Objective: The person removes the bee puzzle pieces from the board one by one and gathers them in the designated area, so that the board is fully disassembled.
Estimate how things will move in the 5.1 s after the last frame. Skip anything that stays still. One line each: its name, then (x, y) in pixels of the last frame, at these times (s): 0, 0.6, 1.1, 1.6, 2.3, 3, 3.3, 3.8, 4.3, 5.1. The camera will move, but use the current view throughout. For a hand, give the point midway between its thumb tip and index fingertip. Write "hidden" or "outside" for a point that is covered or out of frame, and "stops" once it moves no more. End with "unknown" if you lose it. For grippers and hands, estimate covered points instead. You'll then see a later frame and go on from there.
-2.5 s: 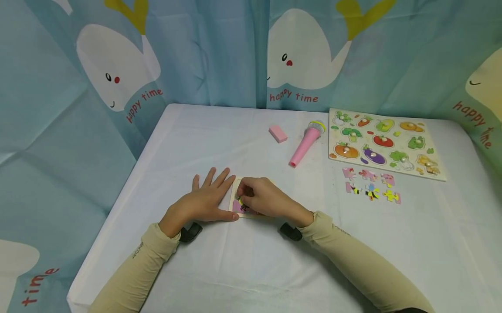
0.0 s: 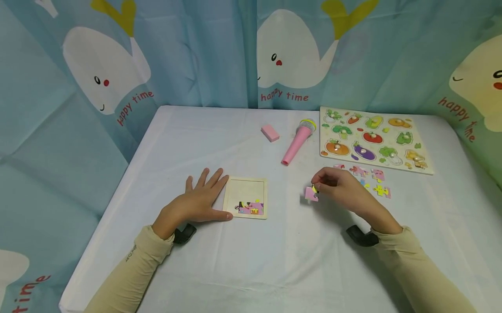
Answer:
pink corner puzzle piece with bee stripes: (311, 193) (337, 190) (349, 194) (348, 201) (348, 200) hidden hidden hidden (349, 202) (349, 202)
right hand: (323, 186) (347, 182) (359, 187) (357, 192) (355, 190) (332, 192) (318, 191) (300, 193) (284, 194) (262, 200)

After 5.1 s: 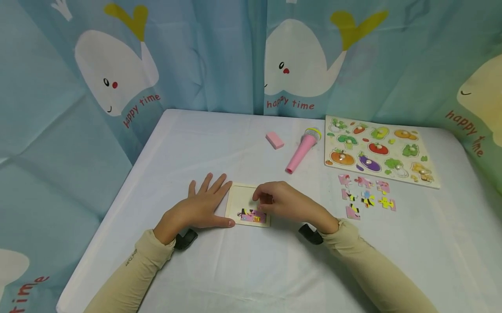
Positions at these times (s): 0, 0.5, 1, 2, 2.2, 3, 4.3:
pink edge puzzle piece with black markings: (246, 215) (245, 214) (244, 214) (257, 212) (265, 210) (290, 210) (338, 203)
right hand: (265, 207) (261, 216) (260, 216) (272, 211) (281, 210) (306, 209) (353, 202)

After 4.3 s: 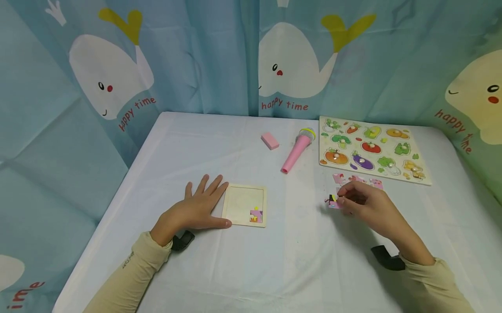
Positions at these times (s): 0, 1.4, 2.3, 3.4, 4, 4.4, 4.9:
pink edge puzzle piece with black markings: (333, 201) (362, 212) hidden (365, 214) stops
right hand: (347, 200) (378, 213) (342, 204) (285, 208) (268, 213) (264, 216) (268, 210)

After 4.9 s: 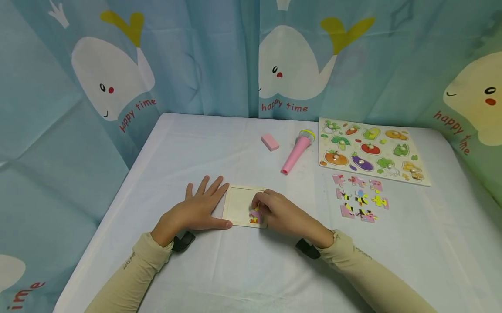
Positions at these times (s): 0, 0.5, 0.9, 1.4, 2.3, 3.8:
pink corner puzzle piece with orange pot: (256, 216) (259, 214) (273, 210) (289, 207) (323, 206) (387, 216)
right hand: (269, 210) (273, 208) (286, 205) (302, 200) (334, 198) (398, 208)

